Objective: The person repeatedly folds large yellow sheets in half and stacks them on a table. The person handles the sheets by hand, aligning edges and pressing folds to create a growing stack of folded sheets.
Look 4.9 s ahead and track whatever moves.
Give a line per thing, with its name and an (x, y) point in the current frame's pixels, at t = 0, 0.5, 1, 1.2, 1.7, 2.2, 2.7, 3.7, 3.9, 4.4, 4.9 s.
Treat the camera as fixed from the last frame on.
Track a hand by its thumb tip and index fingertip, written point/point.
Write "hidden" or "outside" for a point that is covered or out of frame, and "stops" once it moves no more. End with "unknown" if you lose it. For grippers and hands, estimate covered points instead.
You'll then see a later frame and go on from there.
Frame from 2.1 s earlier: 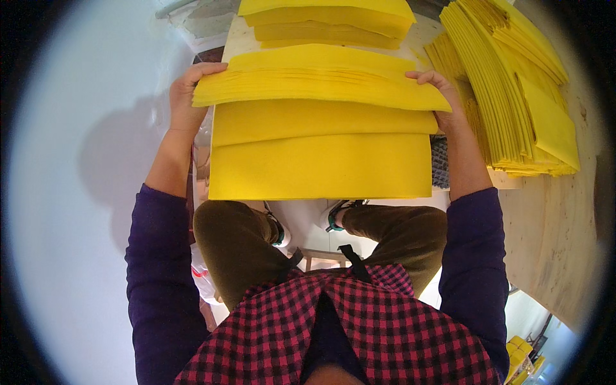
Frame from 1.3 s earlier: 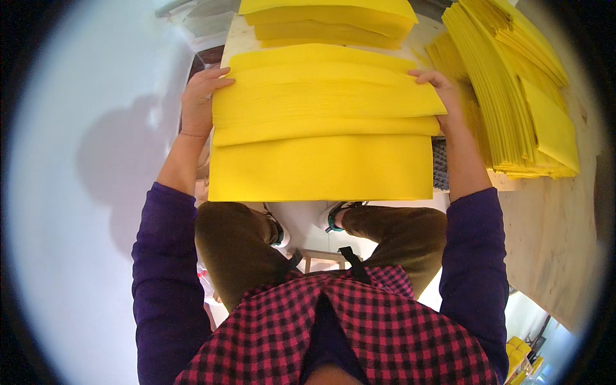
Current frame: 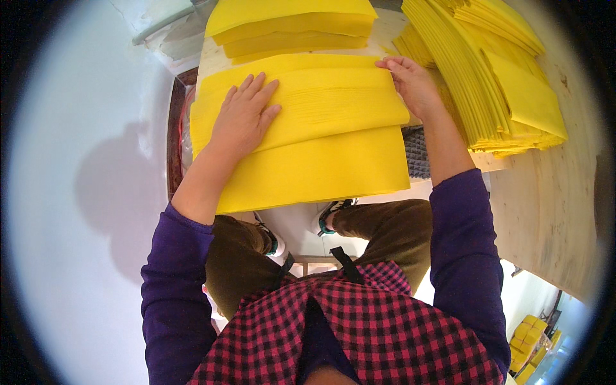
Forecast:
left hand: (274, 106)/(273, 81) (276, 107)/(273, 82) (277, 107)/(275, 83) (278, 109)/(274, 85) (256, 120)/(243, 98) (282, 78)/(265, 57) (256, 98)/(229, 81) (257, 99)/(230, 80) unknown
right hand: (387, 64)/(384, 60) (385, 58)/(386, 55) (277, 98)/(301, 68) (303, 99)/(328, 70) (306, 98)/(332, 70) (305, 98)/(331, 70) (335, 98)/(360, 75) (362, 82)/(385, 63) (311, 85)/(332, 59) (373, 70)/(376, 62) (377, 78)/(379, 69)

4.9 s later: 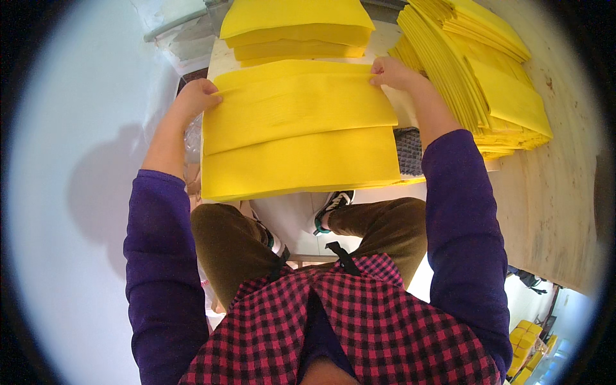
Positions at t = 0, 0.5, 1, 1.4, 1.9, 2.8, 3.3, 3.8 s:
folded bundle of yellow sheets: (300, 101) (296, 103) (438, 149) (522, 67) (515, 94) (515, 98) stops
left hand: (218, 98)/(214, 96) (175, 113)/(179, 104) (175, 108)/(183, 94) outside (463, 84)/(471, 81) (484, 102)/(493, 100) (486, 114)/(493, 106) (495, 96)/(483, 63)
right hand: (373, 84)/(375, 76) (394, 79)/(396, 76) (521, 152)/(524, 149) (567, 114)/(569, 105) (545, 126)/(547, 119) (545, 135)/(542, 123) (545, 139)/(543, 122) (510, 88)/(505, 71)

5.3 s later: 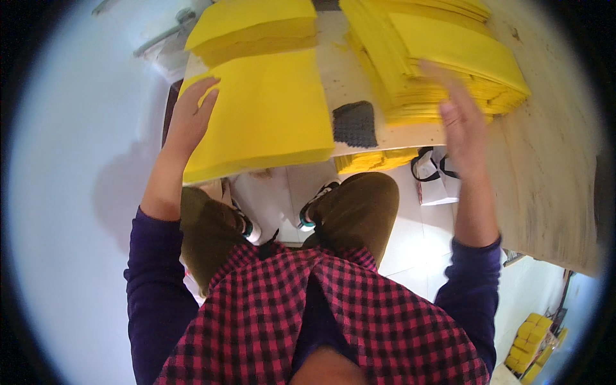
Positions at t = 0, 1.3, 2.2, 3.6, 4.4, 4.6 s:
bunch of flat yellow sheets: (263, 106) (242, 113) (240, 115) (235, 114) stops
left hand: (214, 91)/(215, 80) (186, 101)/(189, 99) (182, 104)/(185, 101) (182, 128)/(185, 125) (183, 124)/(187, 121) (181, 120)/(185, 118)
right hand: (435, 99)/(429, 70) (312, 63)/(315, 62) (316, 76)/(321, 71) (315, 103)/(318, 96) (308, 92)/(313, 88) (312, 80)/(318, 78)

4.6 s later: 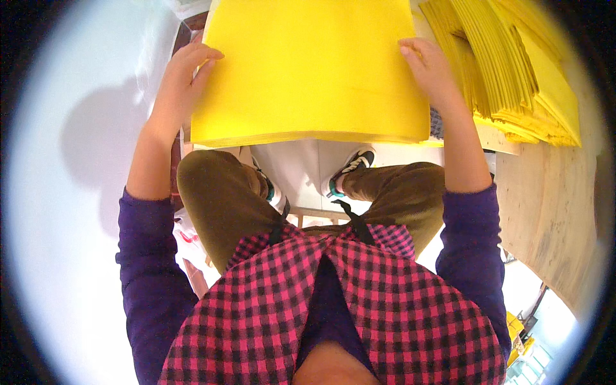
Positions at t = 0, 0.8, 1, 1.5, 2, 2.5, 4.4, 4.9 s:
bunch of flat yellow sheets: (312, 61) (309, 56) (313, 54) (318, 56) (323, 57) (322, 58) (340, 52) (343, 58)
left hand: (210, 60)/(216, 57) (224, 98)/(228, 76) (224, 101)/(227, 79) (222, 101)/(227, 80) (220, 101)/(225, 79) (214, 100)/(222, 78) (349, 82)/(362, 69) (341, 89)/(354, 75)
right hand: (402, 47)/(404, 45) (400, 105)/(404, 81) (398, 112)/(403, 86) (429, 103)/(429, 90) (426, 97)/(425, 88) (429, 103)/(430, 93) (426, 112)/(428, 100) (417, 120)/(419, 103)

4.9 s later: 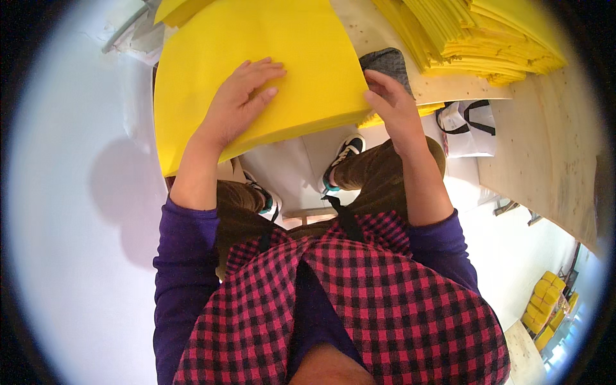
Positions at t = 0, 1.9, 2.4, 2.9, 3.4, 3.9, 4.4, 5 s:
bunch of flat yellow sheets: (258, 64) (246, 69) stops
left hand: (272, 90)/(283, 72) (286, 107)/(283, 72) (271, 87)/(275, 67) unknown
right hand: (365, 92)/(367, 75) (328, 27)/(329, 20) (371, 54)/(369, 44) (363, 88)/(363, 81) (354, 54)/(358, 52) (359, 38)/(359, 34) (361, 86)/(363, 81) (345, 48)/(350, 44)

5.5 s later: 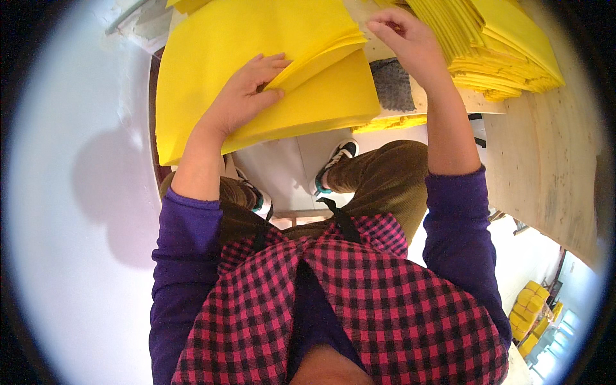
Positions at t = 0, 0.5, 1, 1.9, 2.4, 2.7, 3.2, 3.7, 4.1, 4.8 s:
bunch of flat yellow sheets: (258, 61) (258, 60) (258, 60) (256, 59) (258, 59) (259, 58) (260, 56) (253, 58) (246, 63) (234, 56)
left hand: (279, 95)/(289, 68) (278, 93)/(290, 65) (280, 94)/(291, 63) (291, 104)/(296, 75) (284, 101)/(296, 75) (285, 102)/(296, 77) (287, 103)/(298, 77) (227, 128)/(237, 96) (166, 140)/(166, 112) (157, 123)/(161, 111)
right hand: (368, 33)/(370, 32) (370, 104)/(370, 93) (372, 91)/(372, 90) (356, 44)/(359, 45) (364, 77)/(367, 31) (353, 74)/(352, 41) (354, 84)/(351, 71) (359, 84)/(352, 72) (363, 84)/(355, 74) (367, 76)/(360, 66)

